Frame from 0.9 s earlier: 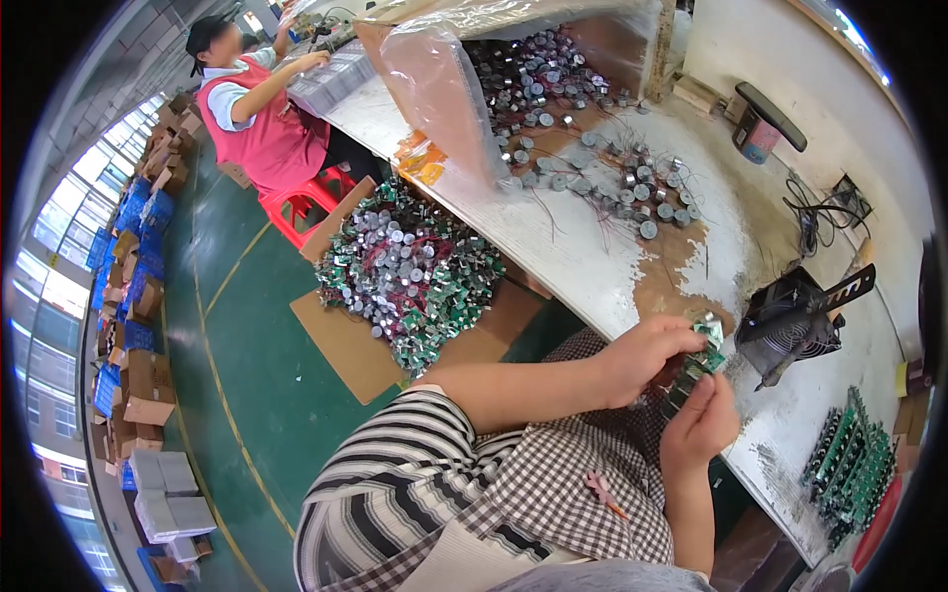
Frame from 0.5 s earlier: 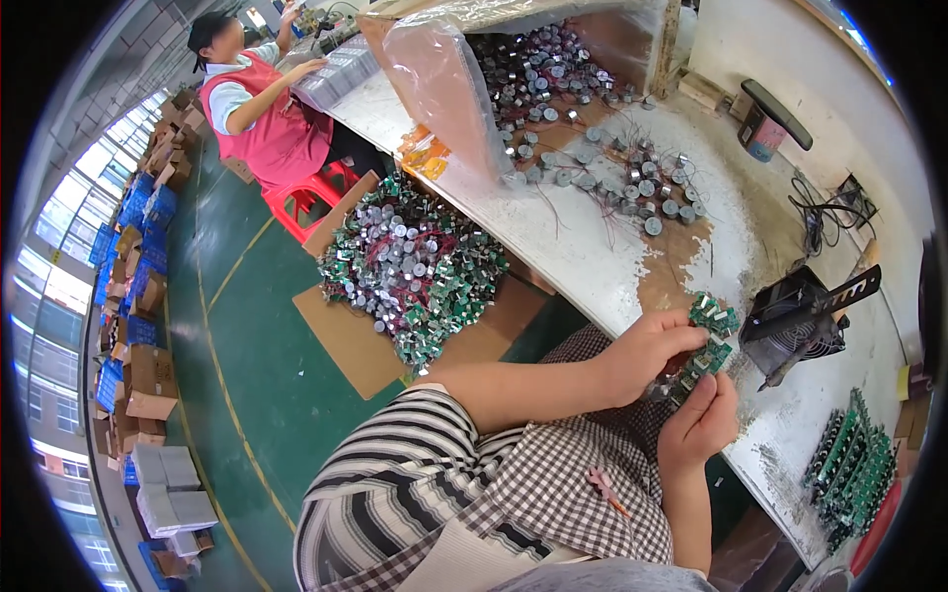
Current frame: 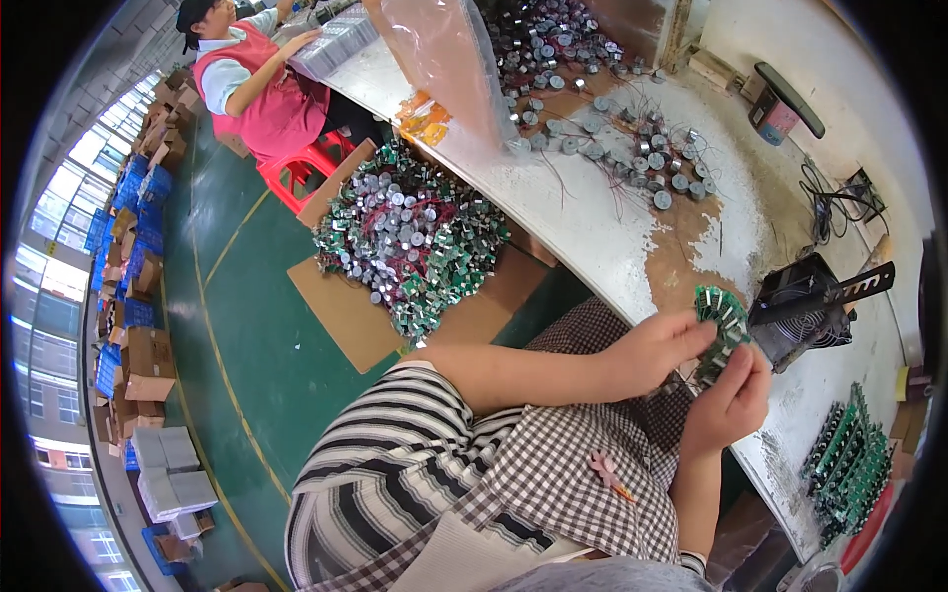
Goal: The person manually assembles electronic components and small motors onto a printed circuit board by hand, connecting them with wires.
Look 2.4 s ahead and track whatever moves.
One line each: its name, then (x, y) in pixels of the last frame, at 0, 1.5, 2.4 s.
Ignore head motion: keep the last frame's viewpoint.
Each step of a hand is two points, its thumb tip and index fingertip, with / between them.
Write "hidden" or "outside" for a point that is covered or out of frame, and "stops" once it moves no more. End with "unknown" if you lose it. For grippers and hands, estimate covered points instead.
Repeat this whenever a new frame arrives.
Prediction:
green circuit board strip with wired motors: (720, 334) (380, 218) hidden
left hand: (712, 338)/(715, 351) (373, 215)/(380, 209) (697, 408)/(695, 412)
right hand: (742, 348)/(736, 345) (660, 377)/(673, 367) (821, 483)/(823, 488)

